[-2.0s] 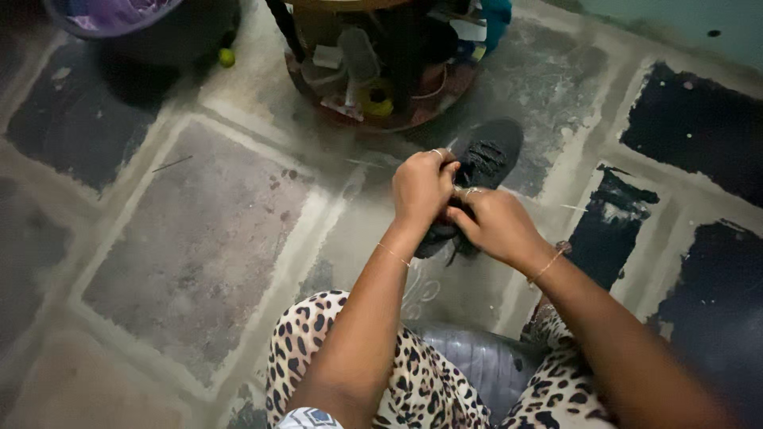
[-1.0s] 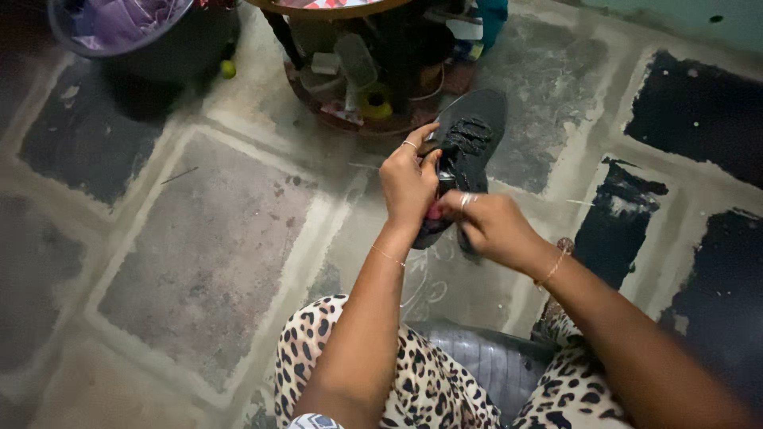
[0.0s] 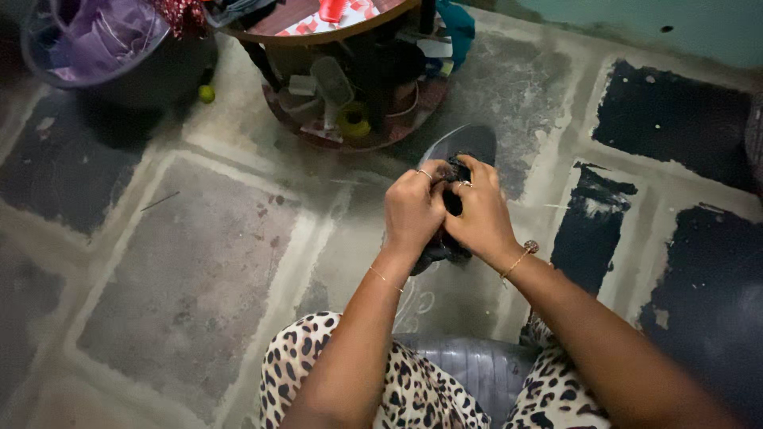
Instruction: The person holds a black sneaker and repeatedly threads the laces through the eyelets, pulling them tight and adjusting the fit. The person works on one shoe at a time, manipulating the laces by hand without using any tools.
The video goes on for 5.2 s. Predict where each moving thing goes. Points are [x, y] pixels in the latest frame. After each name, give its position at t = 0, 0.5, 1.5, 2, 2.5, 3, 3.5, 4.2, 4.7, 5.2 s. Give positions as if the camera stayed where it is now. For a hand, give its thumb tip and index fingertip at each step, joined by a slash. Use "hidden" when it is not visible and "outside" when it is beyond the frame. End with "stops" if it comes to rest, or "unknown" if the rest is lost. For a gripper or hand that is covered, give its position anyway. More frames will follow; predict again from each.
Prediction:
black sneaker: [451, 191] [442, 189] [414, 175] [444, 191] [438, 189] [438, 196] [433, 203] [410, 184] [423, 168] [437, 177]
left hand: [439, 181]/[445, 166] [428, 177]/[430, 162] [396, 165]/[378, 154] [431, 181]/[418, 167] [421, 178]/[408, 163] [423, 182]/[420, 152] [424, 188]/[422, 154] [394, 172]/[386, 155] [404, 165]/[396, 163] [420, 180]/[422, 174]
right hand: [445, 208]/[449, 189] [434, 198]/[434, 189] [422, 213]/[430, 194] [433, 202]/[435, 192] [430, 211]/[433, 213] [433, 216]/[438, 215] [439, 216]/[442, 209] [429, 284]/[432, 273] [441, 213]/[454, 208] [435, 204]/[459, 206]

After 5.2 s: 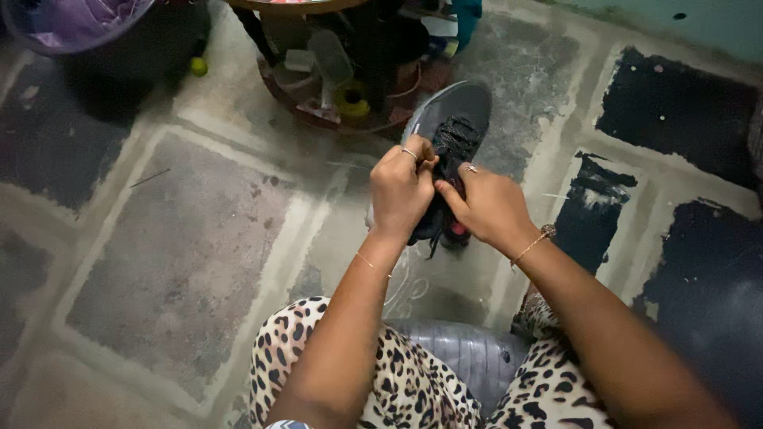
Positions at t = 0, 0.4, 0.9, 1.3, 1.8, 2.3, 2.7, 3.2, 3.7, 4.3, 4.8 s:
black sneaker: [444, 157] [432, 162] [449, 188] [455, 156] [443, 115] [465, 120] [468, 117] [464, 125] [456, 134] [459, 136] [463, 134]
left hand: [426, 159]/[429, 153] [430, 153]/[426, 153] [448, 171]/[444, 162] [433, 163]/[457, 170] [408, 150]/[437, 150] [459, 175]/[461, 158] [459, 175]/[459, 157] [463, 175]/[458, 160] [456, 180]/[445, 168] stops
right hand: [441, 186]/[464, 189] [451, 176]/[463, 180] [454, 177]/[471, 183] [464, 176]/[476, 175] [463, 160]/[471, 160] [457, 159]/[465, 146] [461, 159]/[466, 150] [463, 159]/[467, 154] [456, 164]/[464, 166] [462, 167]/[466, 166] [456, 168]/[462, 161]

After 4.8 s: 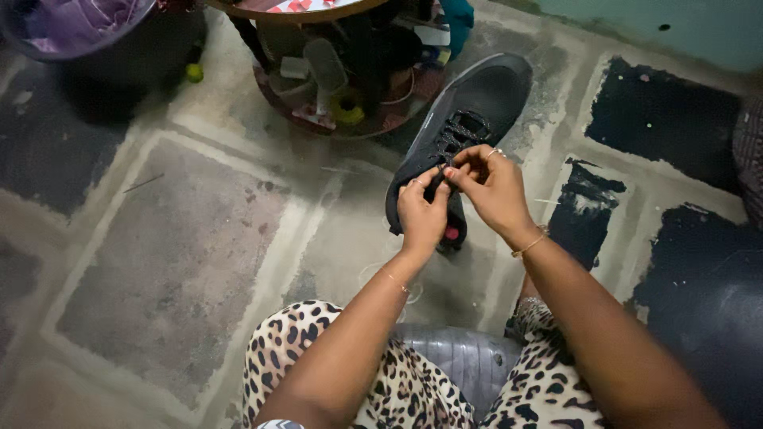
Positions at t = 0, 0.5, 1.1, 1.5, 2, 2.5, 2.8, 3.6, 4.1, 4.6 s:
left hand: [448, 182]/[442, 167] [440, 178]/[435, 167] [435, 176]/[430, 164] [442, 177]/[435, 166] [444, 181]/[435, 172] [435, 175]/[426, 167] [436, 176]/[429, 167] [436, 172]/[430, 168] [441, 175]/[433, 170] [434, 167]/[428, 164]
right hand: [451, 171]/[457, 164] [450, 171]/[451, 174] [438, 175]/[440, 170] [450, 165]/[451, 166] [454, 163]/[457, 168] [444, 177]/[454, 158] [444, 176]/[446, 168] [449, 183]/[452, 166] [452, 166]/[452, 160] [473, 157]/[466, 162]

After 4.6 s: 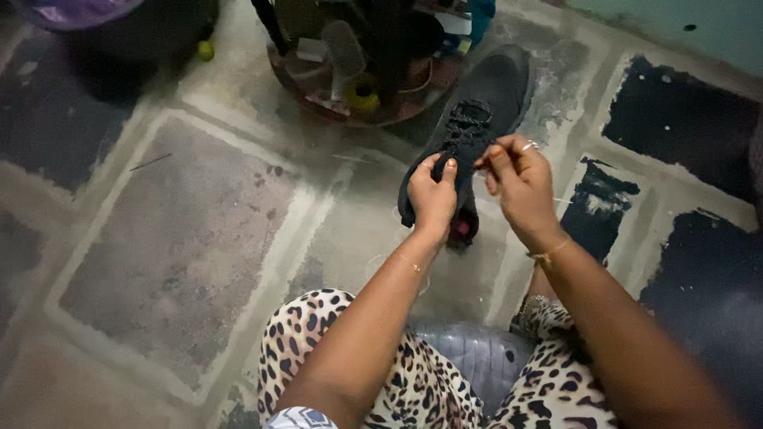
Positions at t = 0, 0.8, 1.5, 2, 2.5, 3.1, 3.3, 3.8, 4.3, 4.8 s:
black sneaker: [465, 131] [475, 133] [459, 153] [475, 146] [479, 143] [445, 143] [451, 140] [463, 138] stops
left hand: [452, 159]/[445, 155] [459, 163]/[452, 158] [444, 173]/[438, 163] [458, 175]/[458, 165] [463, 172]/[459, 166] [438, 161]/[432, 157] [440, 162]/[426, 156] [450, 164]/[447, 158] [456, 167]/[449, 161] [455, 163]/[445, 156]
right hand: [495, 150]/[488, 154] [473, 169]/[476, 152] [489, 151]/[489, 155] [470, 173]/[461, 156] [477, 153]/[477, 153] [486, 149]/[491, 158] [519, 132]/[509, 131] [462, 174]/[464, 156] [474, 153]/[471, 163] [497, 160]/[493, 171]

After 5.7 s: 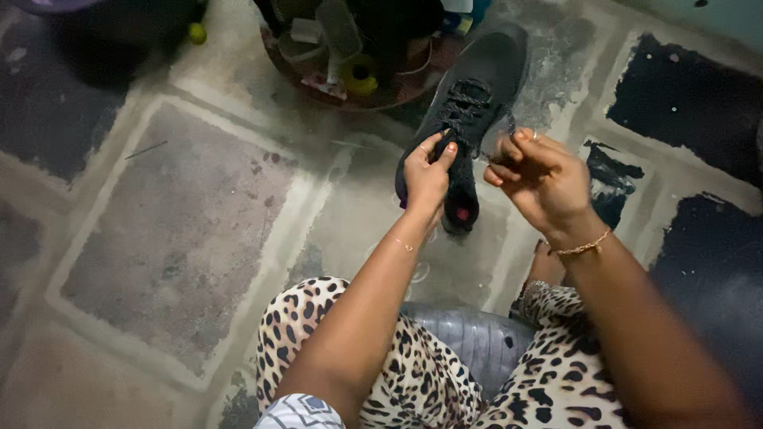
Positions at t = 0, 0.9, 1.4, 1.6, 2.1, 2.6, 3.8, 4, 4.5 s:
black sneaker: [465, 112] [460, 105] [470, 107] [477, 106] [473, 99] [484, 104] [492, 112] [488, 113] [474, 114]
left hand: [455, 145]/[448, 132] [451, 141]/[445, 129] [464, 147]/[460, 131] [468, 148]/[463, 133] [461, 149]/[469, 131] [434, 141]/[456, 139] [442, 128]/[457, 135] [449, 131]/[457, 141] [445, 127]/[440, 152]
right hand: [527, 134]/[524, 148] [500, 139]/[504, 164] [485, 152]/[492, 143] [481, 149]/[490, 140] [480, 147]/[495, 117] [473, 166]/[479, 114] [481, 166]/[484, 138] [477, 168]/[482, 139] [492, 136]/[493, 131]

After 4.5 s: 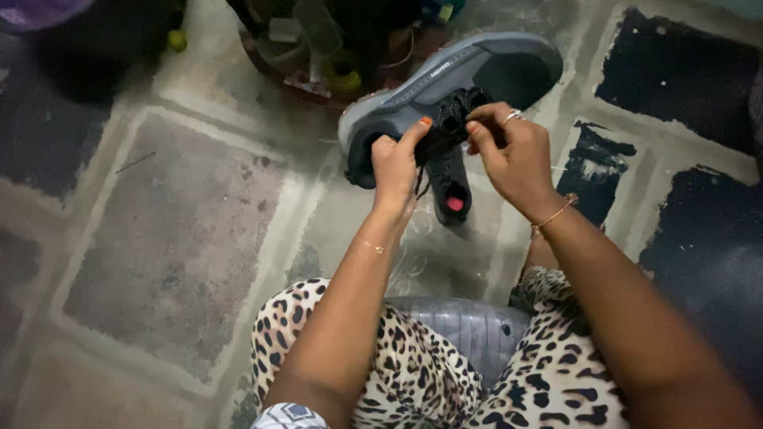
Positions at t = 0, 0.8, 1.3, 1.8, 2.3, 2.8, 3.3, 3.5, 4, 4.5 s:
black sneaker: [451, 105] [453, 117] [453, 117] [451, 119] [458, 86] [471, 108] [472, 119] [469, 121] [471, 127] [469, 127]
left hand: [424, 120]/[422, 146] [430, 126]/[419, 155] [418, 129]/[426, 133] [411, 128]/[421, 131] [417, 121]/[434, 112] [446, 134]/[460, 145] [450, 141]/[460, 154] stops
right hand: [470, 125]/[471, 120] [457, 141]/[469, 116] [461, 134]/[463, 129] [442, 154]/[451, 151] [453, 145]/[462, 139] [468, 133]/[472, 132] [490, 112]/[485, 123] [478, 126]/[479, 134] [480, 122]/[481, 126] [470, 131]/[475, 126]

